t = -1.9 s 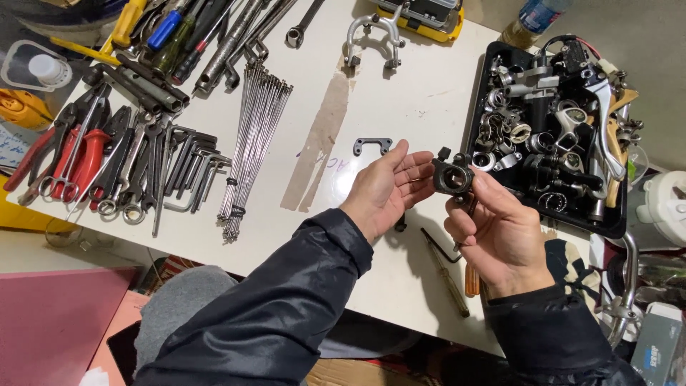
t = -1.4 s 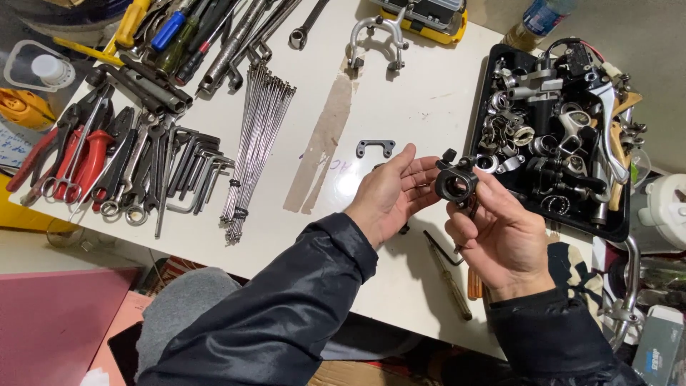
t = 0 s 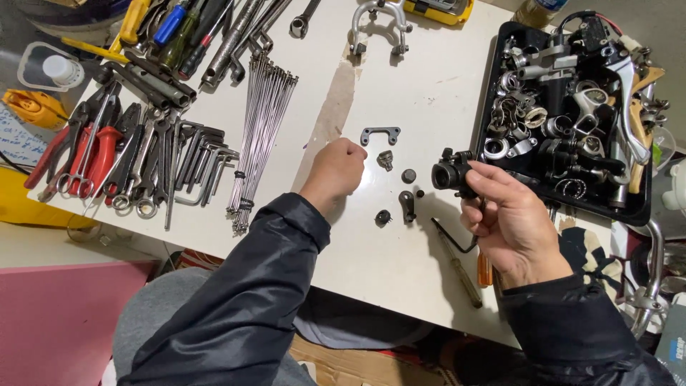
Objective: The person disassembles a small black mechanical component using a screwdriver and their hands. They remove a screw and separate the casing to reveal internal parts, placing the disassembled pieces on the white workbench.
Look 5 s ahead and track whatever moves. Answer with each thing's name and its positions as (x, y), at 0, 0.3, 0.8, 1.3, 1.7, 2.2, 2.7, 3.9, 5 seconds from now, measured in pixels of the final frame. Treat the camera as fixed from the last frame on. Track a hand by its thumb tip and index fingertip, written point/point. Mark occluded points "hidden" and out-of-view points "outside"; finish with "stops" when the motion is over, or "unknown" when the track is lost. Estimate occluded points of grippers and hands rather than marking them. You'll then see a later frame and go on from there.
left hand: (357, 152)/(362, 155) (357, 165)/(364, 161) (325, 123)/(326, 118) (334, 122)/(336, 113) (327, 124)/(333, 110) (301, 113)/(303, 97) (298, 126)/(297, 112) (347, 138)/(342, 136) (378, 162)/(377, 148)
right hand: (471, 174)/(466, 163) (472, 175)/(466, 163) (474, 180)/(473, 165) (472, 180)/(473, 166) (474, 182)/(474, 167) (458, 190)/(467, 170) (452, 197)/(462, 168) (450, 197)/(459, 170) (461, 189)/(467, 169)

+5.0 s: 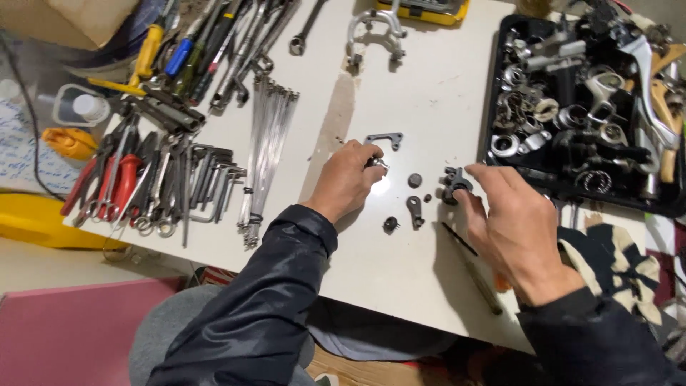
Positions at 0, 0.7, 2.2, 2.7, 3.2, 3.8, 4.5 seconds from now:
small silver actuator piston: (377, 163) (340, 156) (338, 160) (338, 158) (338, 158) (336, 153) (336, 149)
left hand: (380, 169)/(379, 155) (342, 162)/(336, 151) (334, 168)/(335, 150) (332, 165)/(333, 150) (331, 167)/(331, 149) (331, 160)/(332, 141) (330, 160)/(336, 141)
right hand: (464, 191)/(468, 170) (358, 166)/(350, 152) (346, 164)/(339, 153) (351, 163)/(342, 152) (352, 163)/(343, 151) (347, 160)/(339, 147) (345, 155)/(338, 148)

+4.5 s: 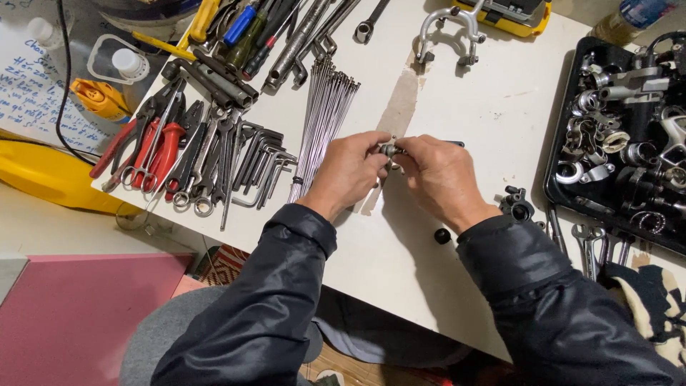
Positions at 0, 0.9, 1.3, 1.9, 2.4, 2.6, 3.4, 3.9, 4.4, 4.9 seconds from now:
black brake caliper housing: (517, 206) (517, 206) (517, 206) (517, 206) (517, 206) (517, 206) (517, 206) (517, 206) (522, 216) (566, 210)
small silver actuator piston: (390, 149) (476, 162) stops
left hand: (382, 159)/(390, 140) (364, 157)/(370, 158) (382, 166)/(380, 167) (385, 144)/(382, 156) (395, 140)/(390, 147) (395, 144)/(389, 141) (553, 224)/(536, 218) (524, 149)/(510, 144) (532, 152)/(518, 152) (586, 187)/(585, 189)
right hand: (400, 156)/(394, 148) (479, 158)/(491, 164) (491, 163)/(502, 152) (554, 264)/(563, 234) (540, 270)/(540, 244) (541, 269)/(525, 250) (540, 261)/(538, 248) (535, 239)/(552, 216) (547, 229)/(544, 215) (582, 223)/(573, 204)

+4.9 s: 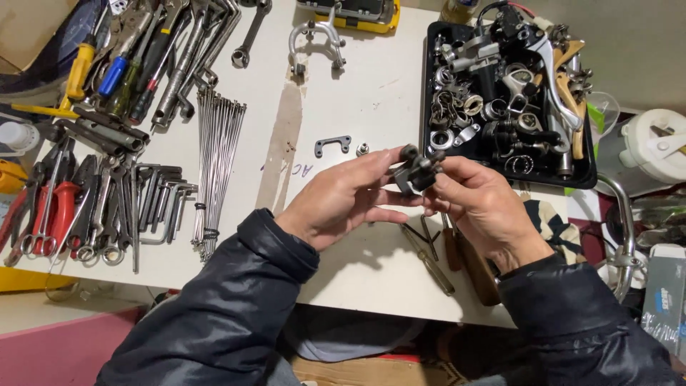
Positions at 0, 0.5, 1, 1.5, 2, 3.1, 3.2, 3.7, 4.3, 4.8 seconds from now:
black brake caliper housing: (416, 173) (427, 173) (406, 166) (409, 185) (404, 194) (392, 193) stops
left hand: (393, 150)/(418, 152) (418, 185)/(426, 152) (415, 185)/(409, 137) (421, 210)/(423, 162) (416, 219)/(418, 171) (404, 213)/(408, 170) stops
right hand: (434, 180)/(426, 166) (431, 187)/(419, 184) (468, 162)/(440, 154) (438, 181)/(429, 163) (432, 186)/(430, 181) (427, 196)/(412, 192) (426, 192)/(414, 186) (425, 194)/(423, 183) (423, 196)/(424, 187) (422, 199)/(420, 183)

